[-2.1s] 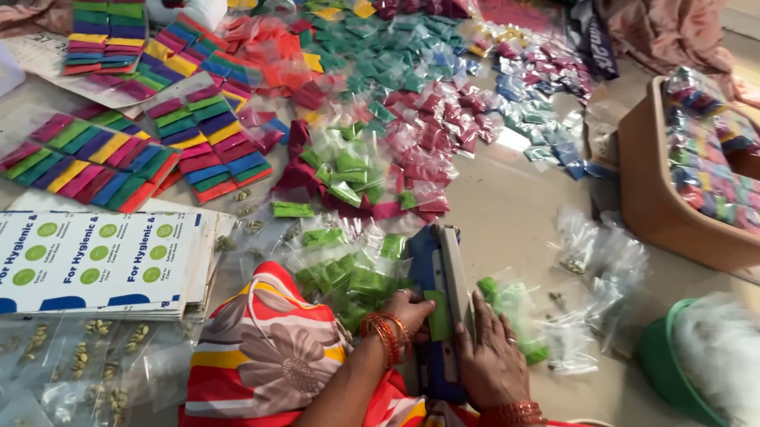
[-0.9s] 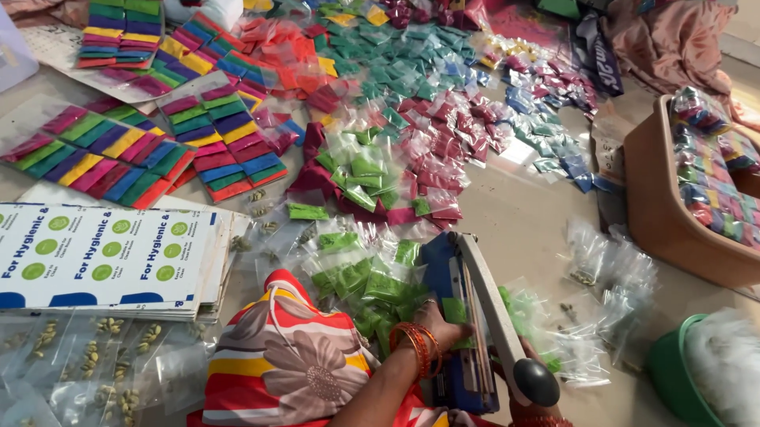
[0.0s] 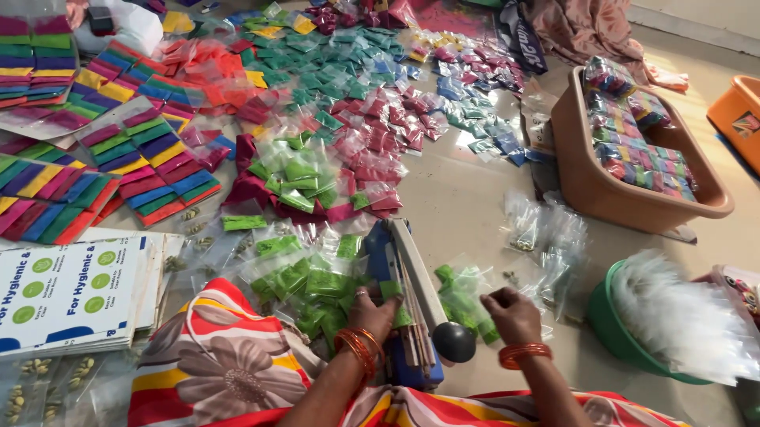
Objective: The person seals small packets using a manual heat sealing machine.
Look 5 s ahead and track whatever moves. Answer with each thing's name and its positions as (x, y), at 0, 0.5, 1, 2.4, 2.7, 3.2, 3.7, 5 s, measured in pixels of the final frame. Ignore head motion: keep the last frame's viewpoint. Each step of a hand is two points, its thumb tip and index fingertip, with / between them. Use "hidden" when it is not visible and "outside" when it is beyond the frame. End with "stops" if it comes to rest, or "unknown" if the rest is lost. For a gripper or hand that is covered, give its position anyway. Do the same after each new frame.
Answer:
small green powder packet: hidden (465, 290) (469, 296) (404, 310) (402, 307) (394, 304) (402, 300) (393, 300)
left hand: (406, 296)/(377, 284) (393, 282)/(387, 285) (348, 270)/(304, 255) (402, 292)/(393, 293) (403, 288)/(397, 290) (391, 287)/(387, 292) (415, 306)/(377, 291) (400, 301)/(392, 312)
right hand: (483, 293)/(488, 295) (453, 306)/(469, 298) (464, 307)/(469, 304) (457, 292)/(452, 280) (422, 319)/(432, 278) (420, 310)/(435, 288) (498, 293)/(495, 291) (474, 314)/(480, 312)

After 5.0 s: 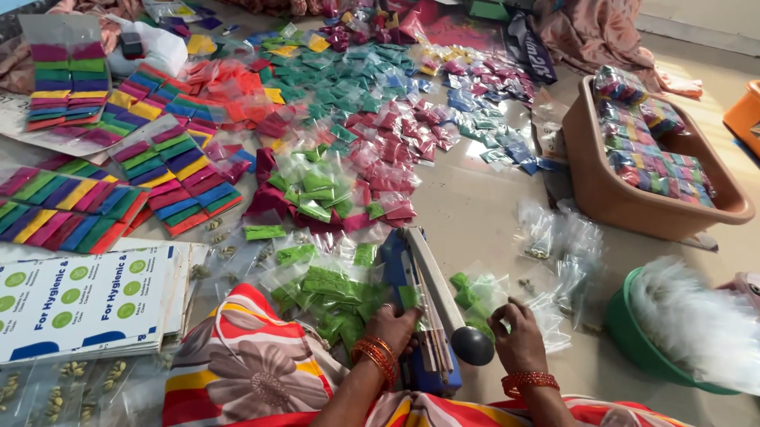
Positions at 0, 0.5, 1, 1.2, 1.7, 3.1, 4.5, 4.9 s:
small green powder packet: hidden hidden (504, 305) (504, 305) (498, 303) (421, 314) (416, 307) (415, 307)
left hand: (417, 305)/(410, 315) (421, 299)/(422, 307) (395, 288)/(398, 293) (399, 291)/(401, 295) (404, 294)/(405, 293) (426, 299)/(412, 298) (411, 286)/(405, 291) (406, 306)/(399, 308)
right hand: (491, 319)/(497, 317) (491, 323)/(495, 314) (524, 296)/(534, 280) (525, 296)/(528, 276) (508, 309)/(507, 299) (455, 300)/(452, 294) (436, 316)/(449, 285) (445, 310)/(447, 309)

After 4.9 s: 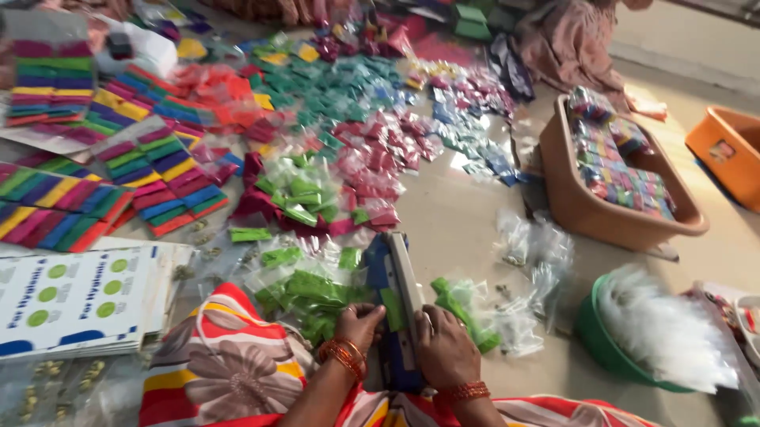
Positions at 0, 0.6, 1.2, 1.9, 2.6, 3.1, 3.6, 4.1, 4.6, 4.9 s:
blue heat sealer with grey lever: (400, 306) (401, 282) stops
small green powder packet: (392, 308) (393, 296) (392, 300) (397, 301) (331, 276) hidden hidden hidden hidden hidden
small green powder packet: hidden hidden hidden (461, 295) (464, 296) (454, 289) (440, 274) (430, 269) (497, 264) (425, 312)
left hand: (383, 307)/(376, 309) (412, 300)/(371, 279) (406, 316)/(373, 295) (398, 292)/(395, 295) (353, 272)/(312, 261) (370, 282)/(352, 274) (439, 277)/(445, 272) (423, 272)/(429, 266) (394, 270)/(396, 267) (408, 289)/(397, 299)
right hand: (421, 312)/(423, 310) (462, 289)/(478, 280) (450, 300)/(469, 281) (452, 294)/(466, 283) (466, 289)/(471, 286) (463, 287)/(467, 282) (492, 261)/(495, 249) (475, 279)/(467, 268) (509, 259)/(507, 252) (450, 294)/(444, 293)

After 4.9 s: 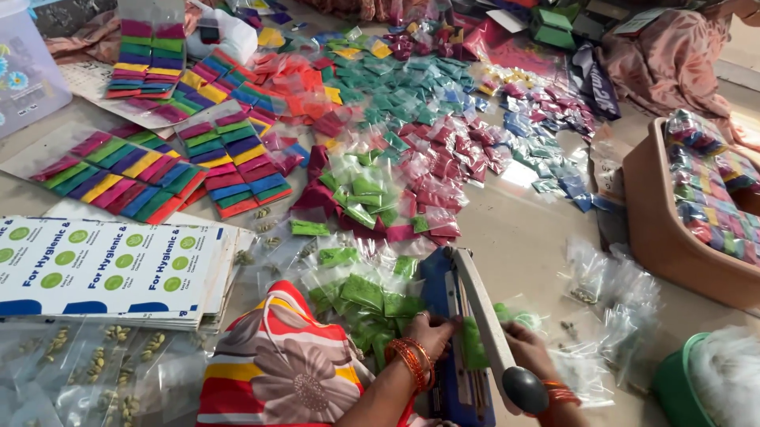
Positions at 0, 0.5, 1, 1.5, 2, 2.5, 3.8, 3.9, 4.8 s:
small green powder packet: (474, 343) (454, 346) (445, 339) (443, 338) (451, 327) (450, 333) (447, 324) (448, 326) (393, 289)
left hand: (460, 316)/(446, 324) (451, 319)/(438, 322) (447, 321)/(437, 325) (443, 320)/(437, 324) (437, 323)/(433, 330) (436, 312)/(430, 314) (460, 342)/(417, 300) (445, 318)/(414, 304) (405, 286)/(394, 290)
right hand: (502, 327)/(494, 325) (487, 347)/(478, 342) (506, 334)/(504, 317) (471, 352)/(493, 319) (487, 338)/(502, 323) (496, 349)/(495, 336) (524, 348)/(541, 350) (525, 349)/(541, 350) (523, 342)/(527, 342)

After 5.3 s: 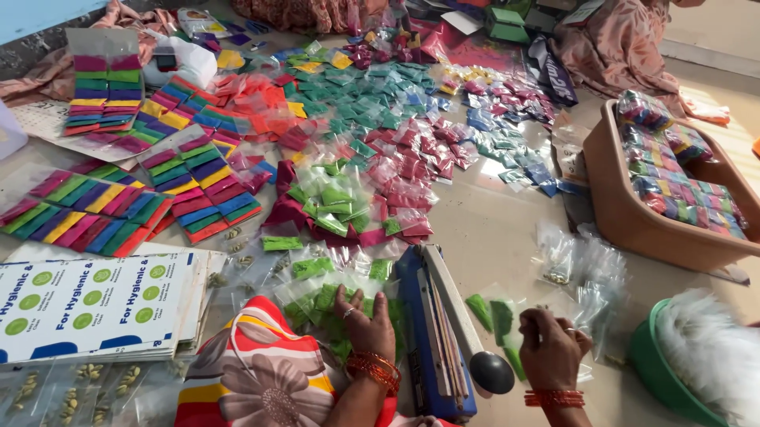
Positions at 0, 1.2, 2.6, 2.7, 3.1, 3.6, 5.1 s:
blue heat sealer with grey lever: (444, 325) (444, 325) (438, 332) (436, 329) (423, 339) (428, 337) (437, 329)
small green powder packet: (502, 319) (521, 312) (426, 336) (428, 335) (416, 344) (418, 327) (419, 324)
left hand: (381, 294)/(347, 284) (404, 298)/(401, 284) (427, 321)/(422, 328) (430, 322)/(422, 327) (414, 328)/(412, 333) (404, 327)/(402, 330) (420, 322)/(416, 327)
right hand: (528, 324)/(526, 319) (541, 318)/(535, 305) (471, 327)/(480, 308) (455, 340)/(474, 304) (439, 354)/(458, 324) (450, 344)/(462, 343) (529, 347)/(534, 346)

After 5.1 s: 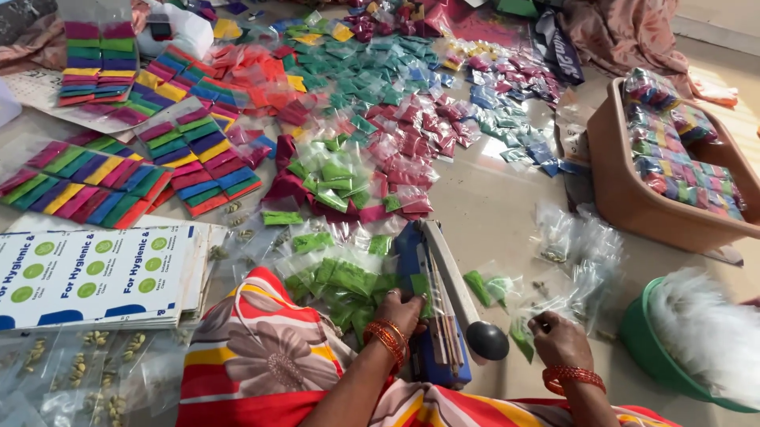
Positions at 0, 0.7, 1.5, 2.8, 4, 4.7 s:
blue heat sealer with grey lever: (441, 297) (441, 297) (441, 297) (441, 297) (432, 302) (441, 312)
small green powder packet: (522, 338) (498, 323) (439, 310) (433, 309) (424, 300) (422, 315)
left hand: (423, 295)/(418, 300) (424, 281)/(416, 289) (428, 288)/(422, 293) (442, 313)/(433, 293) (417, 302)/(398, 288) (434, 293)/(390, 267)
right hand: (530, 320)/(535, 319) (506, 315)/(511, 317) (469, 292)/(464, 291) (475, 316)/(466, 320) (440, 319)/(463, 302) (491, 283)/(512, 279)

